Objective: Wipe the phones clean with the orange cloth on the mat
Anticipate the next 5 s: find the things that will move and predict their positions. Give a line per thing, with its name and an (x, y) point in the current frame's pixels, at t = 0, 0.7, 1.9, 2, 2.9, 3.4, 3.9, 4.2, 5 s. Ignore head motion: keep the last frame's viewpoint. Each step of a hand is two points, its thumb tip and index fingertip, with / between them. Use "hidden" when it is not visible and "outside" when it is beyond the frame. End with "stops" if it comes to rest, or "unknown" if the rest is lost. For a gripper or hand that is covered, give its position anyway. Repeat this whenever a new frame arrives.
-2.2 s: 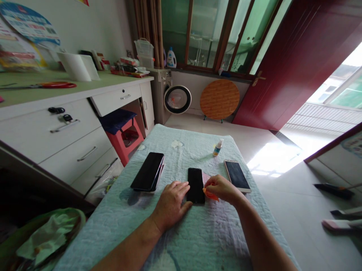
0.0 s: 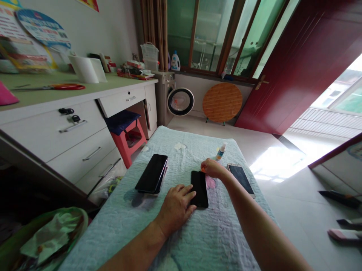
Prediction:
orange cloth: (203, 170) (190, 170) hidden hidden hidden (210, 211) (200, 208) stops
left hand: (194, 207)/(197, 193) (193, 207)/(197, 193) (192, 206)/(196, 198) (193, 207)/(196, 198) (187, 201)/(185, 175) (188, 202)/(199, 193) stops
right hand: (204, 170)/(201, 171) (193, 168)/(187, 169) (190, 172)/(190, 177) (190, 171)/(190, 176) (191, 203)/(190, 206) (210, 210)/(205, 210) (200, 206)/(198, 207) (195, 206)/(192, 205) (205, 206)/(204, 209)

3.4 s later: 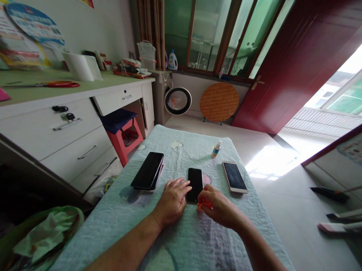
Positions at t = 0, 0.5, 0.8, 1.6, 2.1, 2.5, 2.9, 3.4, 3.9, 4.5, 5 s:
orange cloth: (204, 205) (195, 203) (196, 204) (197, 205) (192, 204) (198, 207) (191, 204) (202, 205) (201, 206) (203, 210) (199, 206)
right hand: (204, 205)/(199, 205) (194, 201)/(193, 202) (190, 201)/(187, 201) (199, 202)/(199, 204) (194, 200)/(194, 203) (200, 202)/(198, 204) (191, 200)/(192, 202) (204, 202)/(205, 204) (202, 202)/(202, 205) (202, 210)/(202, 208) (197, 203)/(197, 207)

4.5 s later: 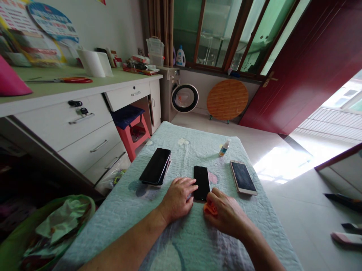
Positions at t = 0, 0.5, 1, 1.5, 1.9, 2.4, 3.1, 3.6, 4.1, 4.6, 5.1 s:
orange cloth: (210, 209) (206, 205) (203, 205) (209, 204) (199, 203) (218, 192) (207, 170) (202, 186) (202, 171) (198, 179) (215, 190)
left hand: (192, 199)/(200, 189) (192, 199)/(200, 188) (192, 198)/(200, 189) (192, 198)/(200, 188) (193, 199)/(200, 189) (200, 203)/(200, 188) (198, 201)/(200, 190) (203, 202)/(199, 191) (197, 200)/(199, 192) stops
right hand: (209, 209)/(209, 207) (204, 202)/(204, 205) (202, 202)/(202, 205) (207, 202)/(208, 205) (197, 202)/(197, 203) (211, 190)/(213, 195) (204, 169)/(205, 171) (202, 186)/(199, 188) (199, 171)/(200, 173) (198, 179)/(195, 181) (212, 189)/(213, 193)

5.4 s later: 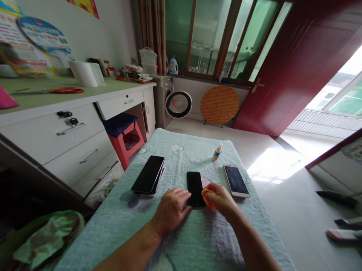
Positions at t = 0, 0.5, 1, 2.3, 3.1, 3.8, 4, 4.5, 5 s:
orange cloth: (208, 199) (200, 202) (206, 200) (205, 199) (198, 183) (201, 208) (203, 202) (202, 176) (205, 199)
silver iPhone with black screen: (196, 189) (188, 186) (190, 184) (193, 192) stops
left hand: (191, 207)/(193, 196) (190, 200)/(189, 184) (186, 194)/(185, 178) (187, 209)/(189, 201) (189, 210)/(191, 207) stops
right hand: (204, 195)/(205, 196) (195, 195)/(194, 194) (200, 191)/(202, 193) (199, 193)/(201, 196) (196, 182)/(196, 185) (198, 207)/(199, 213) (200, 200)/(202, 207) (202, 174)/(202, 180) (204, 197)/(204, 206)

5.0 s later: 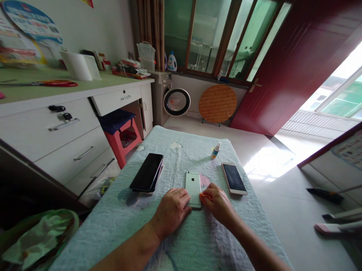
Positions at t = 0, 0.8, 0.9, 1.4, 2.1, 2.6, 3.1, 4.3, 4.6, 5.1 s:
orange cloth: (204, 196) (196, 188) (196, 180) (186, 174) (193, 174) (188, 174) (188, 176) (187, 186) (190, 195) (189, 170)
right hand: (203, 195)/(203, 203) (194, 188)/(193, 191) (194, 179)/(194, 182) (185, 171)/(185, 173) (194, 171)/(191, 173) (188, 172)/(187, 177) (188, 174)/(186, 178) (188, 185)/(184, 189) (193, 192)/(188, 196) (189, 169)/(188, 173)

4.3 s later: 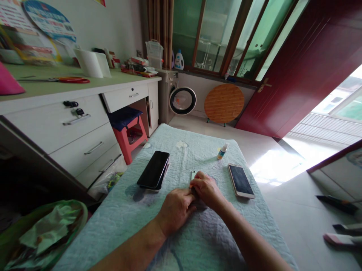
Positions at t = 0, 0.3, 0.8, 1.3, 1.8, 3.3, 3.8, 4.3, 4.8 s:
orange cloth: (192, 186) (196, 194) (194, 170) (200, 173) (196, 173) (209, 193) (215, 207) (209, 179) (210, 175)
right hand: (194, 184)/(190, 189) (198, 192)/(194, 195) (195, 169)/(193, 172) (201, 169)/(199, 173) (196, 169)/(195, 172) (209, 191)/(207, 197) (212, 199)/(209, 200) (209, 174)/(207, 176) (208, 173)/(206, 177)

